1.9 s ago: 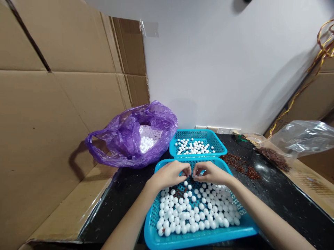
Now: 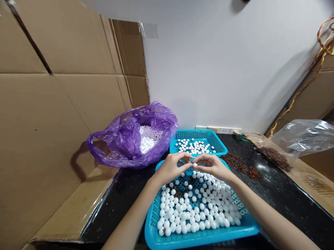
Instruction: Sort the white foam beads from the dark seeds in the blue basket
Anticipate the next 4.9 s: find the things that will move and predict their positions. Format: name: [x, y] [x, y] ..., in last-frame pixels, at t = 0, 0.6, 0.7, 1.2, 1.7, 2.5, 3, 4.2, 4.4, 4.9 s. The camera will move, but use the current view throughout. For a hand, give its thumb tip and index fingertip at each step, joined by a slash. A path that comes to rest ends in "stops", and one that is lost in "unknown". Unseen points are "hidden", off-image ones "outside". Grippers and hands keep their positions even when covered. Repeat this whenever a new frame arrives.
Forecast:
white foam bead: [195, 165] [194, 167] [194, 168] [193, 169] [193, 169] [192, 172] [193, 170] [193, 162] stops
left hand: [191, 164]/[194, 161] [191, 162]/[193, 163] [191, 163]/[193, 163] [193, 165]/[192, 167] [192, 165]/[192, 167] [191, 167]/[192, 169] [190, 167]/[191, 169] [189, 161]/[190, 163] stops
right hand: [196, 168]/[194, 164] [195, 170]/[198, 166] [195, 171]/[199, 166] [195, 172]/[200, 167] [195, 172]/[200, 167] [194, 174]/[199, 169] [194, 173]/[198, 167] [194, 164]/[192, 161] stops

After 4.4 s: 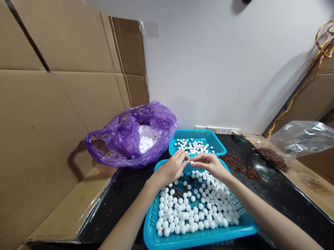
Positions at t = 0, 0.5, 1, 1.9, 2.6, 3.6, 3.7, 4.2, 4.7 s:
left hand: [188, 161]/[189, 163] [189, 160]/[189, 163] [192, 165]/[192, 158] [188, 160]/[190, 157] [181, 156]/[183, 154] [182, 187]/[184, 185] [182, 188]/[186, 187] [185, 185]/[192, 184] [186, 189]/[190, 188]
right hand: [193, 165]/[192, 161] [194, 164]/[193, 160] [195, 163]/[197, 158] [195, 161]/[199, 162] [190, 173]/[196, 174] [194, 184]/[191, 181] [194, 183]/[192, 182] [191, 179]/[192, 178] [190, 176]/[191, 177]

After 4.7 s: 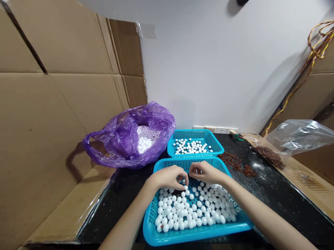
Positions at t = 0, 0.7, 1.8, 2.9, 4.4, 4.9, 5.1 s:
white foam bead: hidden [186, 192] [189, 158] [189, 162] [190, 161] [190, 161] [190, 158]
left hand: [185, 189]/[188, 187] [187, 196]/[188, 193] [189, 161]/[191, 158] [190, 164]/[190, 163] [192, 164]/[189, 160] [192, 165]/[188, 161] [188, 160]/[186, 157]
right hand: [188, 175]/[190, 176] [189, 173]/[190, 175] [197, 157]/[194, 160] [194, 160]/[193, 163] [193, 161]/[190, 160] [193, 161]/[191, 161] [192, 157]/[188, 157]

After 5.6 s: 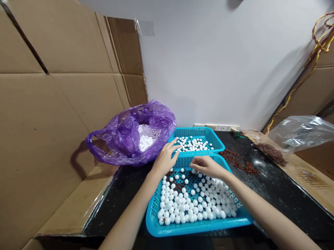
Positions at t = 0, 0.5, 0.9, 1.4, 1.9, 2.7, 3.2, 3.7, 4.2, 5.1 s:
left hand: [179, 151]/[183, 148] [184, 177]/[188, 177] [187, 180]/[188, 179] [181, 180]/[186, 181] [186, 179]/[186, 181] [190, 164]/[190, 164] [190, 164]/[191, 164] stops
right hand: [190, 166]/[192, 169] [192, 173]/[193, 173] [195, 171]/[194, 167] [197, 177]/[196, 176] [199, 176]/[195, 176] [194, 160]/[194, 158] [195, 157]/[192, 155] [194, 161]/[193, 155] [195, 161]/[192, 156] [195, 165]/[192, 161]

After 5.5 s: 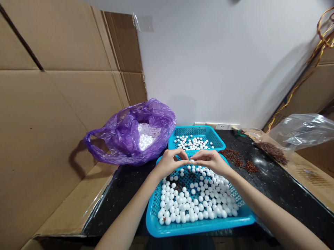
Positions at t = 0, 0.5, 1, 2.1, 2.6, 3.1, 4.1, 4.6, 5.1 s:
handful of dark brown seeds: [233, 156] [233, 156] [233, 156] [233, 156] [233, 156] [233, 156] [231, 153] [233, 149] [211, 136]
left hand: [192, 161]/[188, 162] [188, 155]/[187, 156] [190, 160]/[191, 159] [188, 154]/[187, 156] [175, 142]/[174, 143] [175, 143]/[175, 143] [177, 144]/[176, 145] stops
right hand: [195, 164]/[192, 161] [195, 161]/[192, 157] [194, 163]/[191, 160] [205, 143]/[205, 141] [226, 138]/[227, 134] [230, 155]/[233, 150] [223, 150]/[225, 146] [226, 145]/[228, 142] [202, 133]/[202, 129]

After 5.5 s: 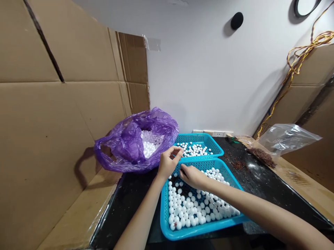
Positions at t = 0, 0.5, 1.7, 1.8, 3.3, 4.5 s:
handful of dark brown seeds: [186, 176] [184, 184] [189, 186] stops
white foam bead: hidden hidden hidden hidden [196, 176] [196, 164]
left hand: [183, 151]/[183, 152] [184, 151]/[184, 152] [188, 176]/[188, 178] [187, 179]/[188, 180] [190, 178]/[191, 179] [196, 165]/[194, 165]
right hand: [177, 175]/[177, 170] [177, 177]/[178, 172] [204, 196]/[196, 192] [204, 195]/[196, 191] [198, 177]/[194, 175] [197, 166]/[196, 163]

